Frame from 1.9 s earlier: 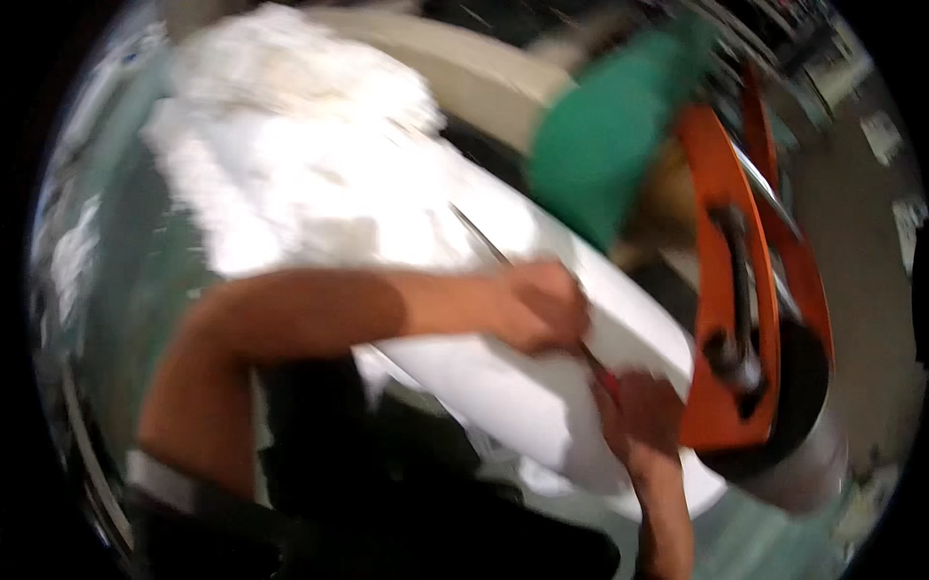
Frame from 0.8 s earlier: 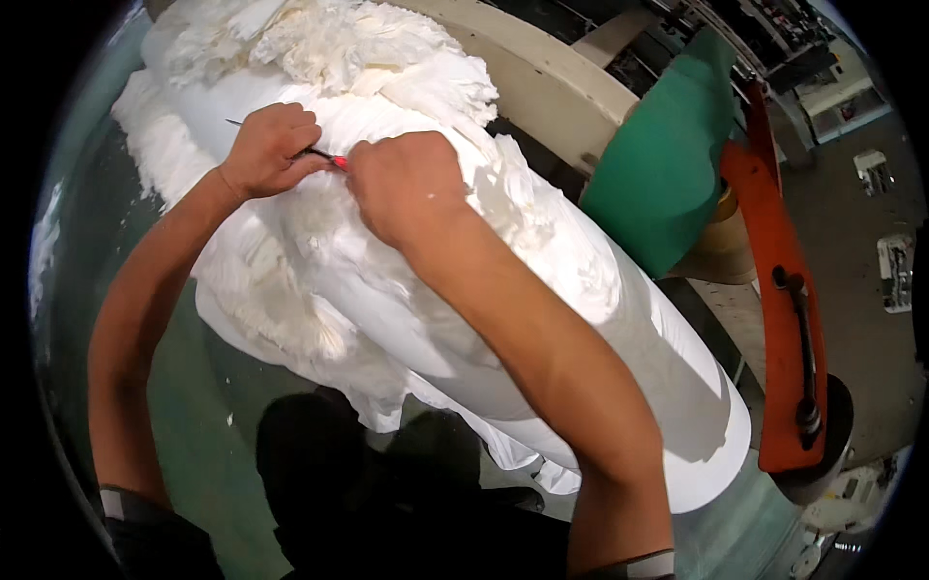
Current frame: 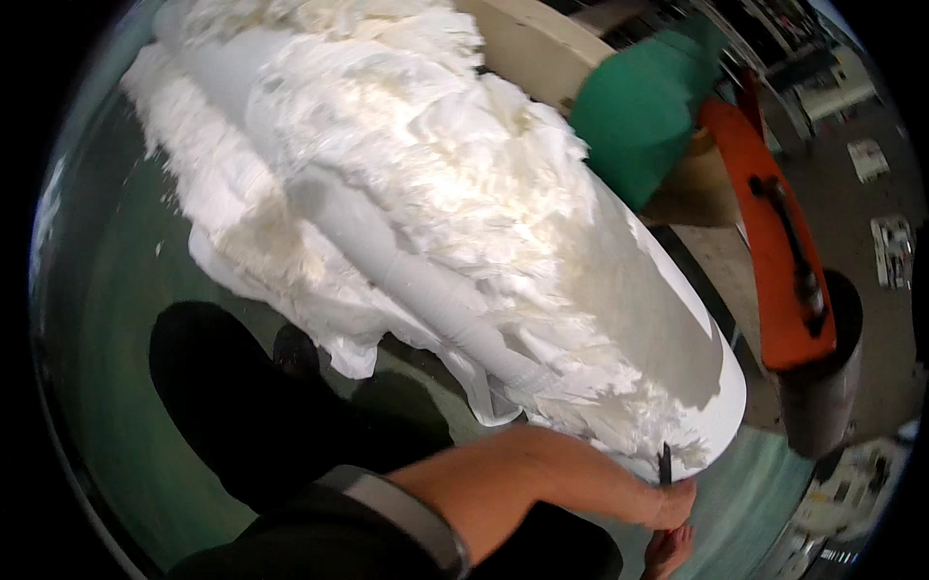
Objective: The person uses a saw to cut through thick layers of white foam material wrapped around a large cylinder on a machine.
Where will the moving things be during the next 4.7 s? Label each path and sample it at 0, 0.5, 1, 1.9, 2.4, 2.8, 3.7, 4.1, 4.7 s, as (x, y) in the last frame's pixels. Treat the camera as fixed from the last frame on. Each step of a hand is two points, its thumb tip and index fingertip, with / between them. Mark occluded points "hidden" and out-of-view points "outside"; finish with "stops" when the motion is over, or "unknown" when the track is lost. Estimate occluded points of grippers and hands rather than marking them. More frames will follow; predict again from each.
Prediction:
hand saw with red handle: (668, 493) (662, 231) (652, 240) (658, 234) (662, 235) (663, 234) (680, 231) (689, 225) (708, 192)
roll of layered white foam material: (428, 232) (428, 232) (429, 204) (403, 186) (410, 176) (408, 154) (457, 191) (400, 121) (215, 121)
left hand: (659, 516)/(663, 507) (491, 209)/(519, 129) (468, 312)/(474, 306) (397, 111)/(387, 106) (291, 338)/(287, 325) (470, 195)/(505, 176) (573, 119)/(578, 112) (554, 178)/(564, 133) outside/(351, 529)
right hand: (664, 520)/(672, 522) (665, 335)/(677, 338) (662, 319)/(677, 326) (665, 314)/(674, 316) (666, 315)/(677, 319) (663, 321)/(677, 320) (673, 329)/(670, 333) (682, 317)/(677, 334) (697, 309)/(684, 325)

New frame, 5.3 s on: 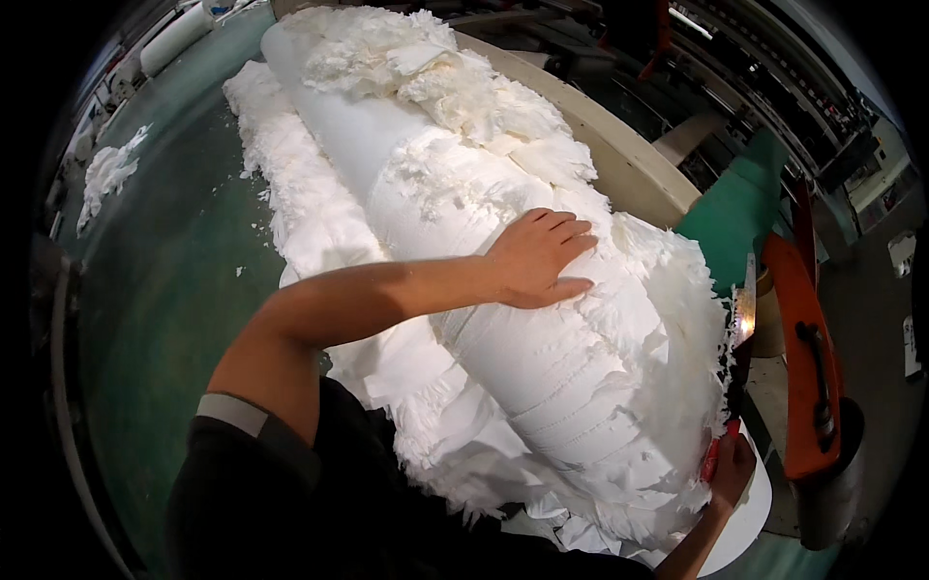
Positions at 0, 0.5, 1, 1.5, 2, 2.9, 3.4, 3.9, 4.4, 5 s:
hand saw with red handle: (739, 362) (663, 284) (454, 166) (427, 168) (549, 325) (607, 340) (509, 248) (426, 153) (622, 332) (646, 399)
roll of layered white foam material: (486, 246) (463, 256) (432, 222) (442, 244) stops
left hand: (586, 292)/(596, 244) (539, 206)/(535, 188) (411, 190)/(393, 163) (421, 175)/(399, 158) (530, 318)/(515, 299) (591, 345)/(585, 338) (492, 247)/(489, 232) (471, 212)/(465, 209) (602, 352)/(602, 347) (632, 412)/(630, 410)
right hand: (729, 435)/(720, 453) (670, 383)/(682, 396) (486, 215)/(521, 220) (453, 194)/(468, 189) (581, 368)/(589, 363) (629, 417)/(643, 421) (525, 291)/(528, 291) (480, 188)/(499, 193) (631, 381)/(638, 371) (648, 454)/(654, 441)

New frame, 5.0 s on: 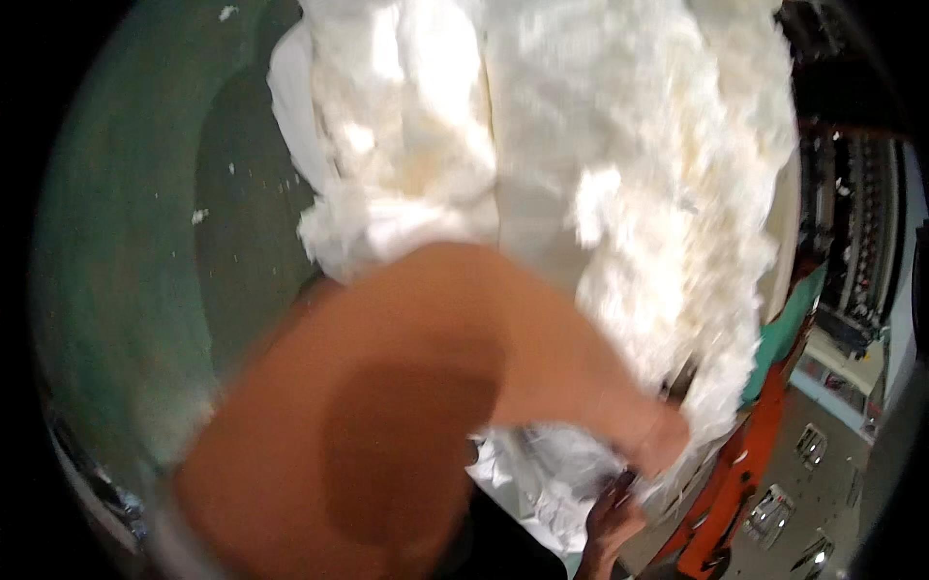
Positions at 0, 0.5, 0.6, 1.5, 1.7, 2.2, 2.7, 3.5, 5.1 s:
hand saw with red handle: (646, 442) (677, 317) (682, 284) (685, 354) (700, 303) (716, 301) (714, 314) (681, 339) hidden
roll of layered white foam material: (566, 159) (566, 159) (566, 159) (593, 123) (551, 53) (559, 43) (568, 68) (560, 146) (579, 89)
left hand: (632, 450)/(631, 446) (666, 94)/(663, 59) (665, 266)/(662, 247) (651, 268)/(623, 252) (591, 289)/(560, 270) (533, 370)/(559, 326) (529, 372)/(548, 352) (521, 319)/(553, 275) (721, 249)/(725, 240)
right hand: (618, 483)/(627, 475) (661, 187)/(671, 209) (659, 370)/(663, 387) (654, 419)/(644, 429) (653, 408)/(638, 422) (670, 402)/(651, 415) (661, 404)/(647, 405) (647, 421)/(638, 422) unknown

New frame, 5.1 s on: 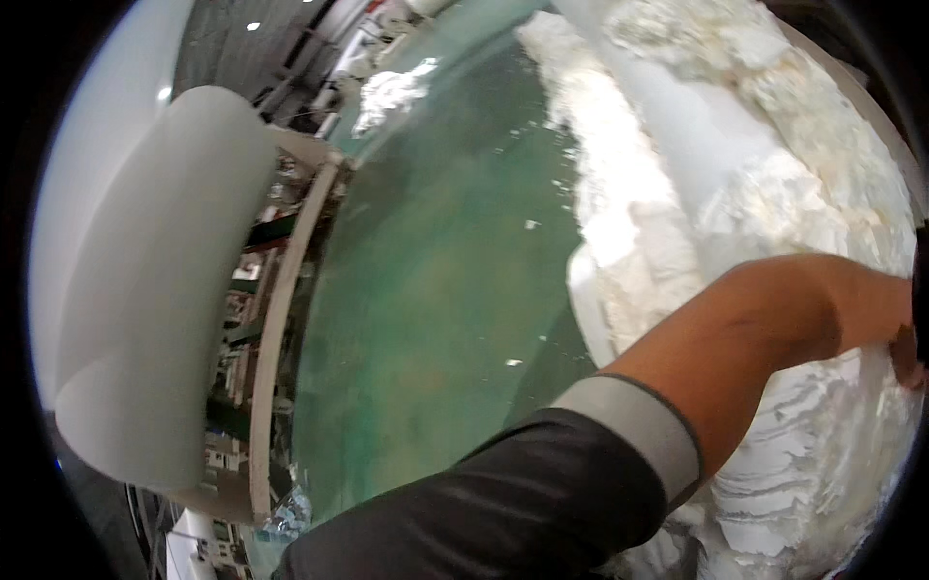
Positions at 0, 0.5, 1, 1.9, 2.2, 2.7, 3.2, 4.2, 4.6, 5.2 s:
hand saw with red handle: hidden hidden hidden hidden (881, 462) (878, 466) (873, 468) (877, 466) (814, 305) (748, 175)
roll of layered white foam material: (755, 246) (747, 253) (753, 241) (761, 281) (769, 282) (767, 288) (756, 290) (768, 304) (779, 293) (763, 277)

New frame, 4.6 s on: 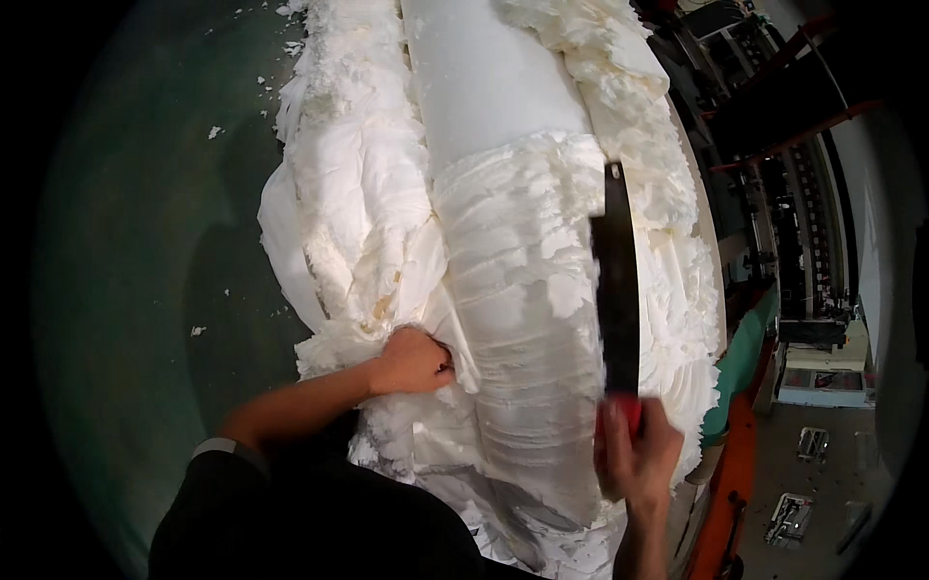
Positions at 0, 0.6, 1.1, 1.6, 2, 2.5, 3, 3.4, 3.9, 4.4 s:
hand saw with red handle: (618, 312) (576, 176) (556, 298) (580, 157) (565, 154) (558, 155) (555, 170) (584, 320) (611, 322) (618, 436)
left hand: (452, 373)/(431, 368) (516, 204)/(520, 177) (457, 255)/(463, 195) (596, 208)/(600, 177) (561, 168)/(551, 128) (545, 164)/(545, 125) (543, 176)/(544, 141) (575, 327)/(574, 296) (604, 338)/(605, 309) (625, 450)/(620, 446)
right hand: (614, 407)/(622, 414) (577, 246)/(597, 258) (560, 374)/(576, 384) (589, 219)/(601, 225) (573, 215)/(590, 228) (569, 212)/(583, 227) (569, 237)/(578, 243) (589, 389)/(597, 384) (620, 399)/(633, 407) (606, 502)/(615, 504)

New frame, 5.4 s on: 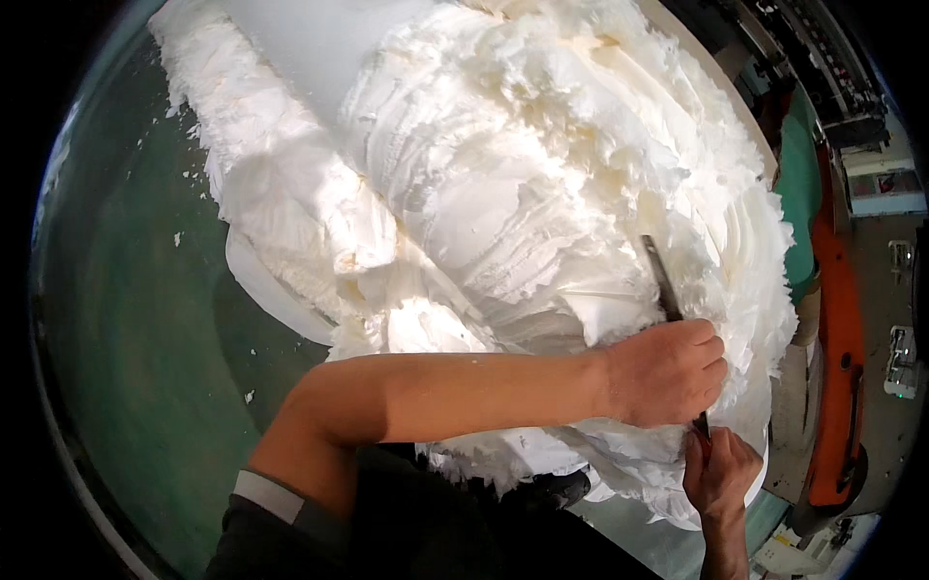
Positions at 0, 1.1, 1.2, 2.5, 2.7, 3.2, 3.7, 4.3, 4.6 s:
hand saw with red handle: (685, 362) (547, 177) (436, 49) (685, 365) (690, 348) (556, 215) (566, 176) (708, 411) (577, 193)
left hand: (690, 392)/(683, 388) (525, 181)/(508, 150) (426, 61)/(404, 23) (685, 401)/(683, 392) (691, 382)/(692, 370) (544, 212)/(553, 200) (589, 246)/(571, 198) (688, 427)/(682, 405) (601, 267)/(567, 220)
right hand: (694, 436)/(707, 442) (615, 260)/(633, 252) (507, 111)/(518, 109) (712, 433)/(716, 431) (717, 415)/(725, 418) (601, 291)/(606, 290) (628, 274)/(638, 275) (709, 451)/(717, 444) (623, 298)/(632, 283)

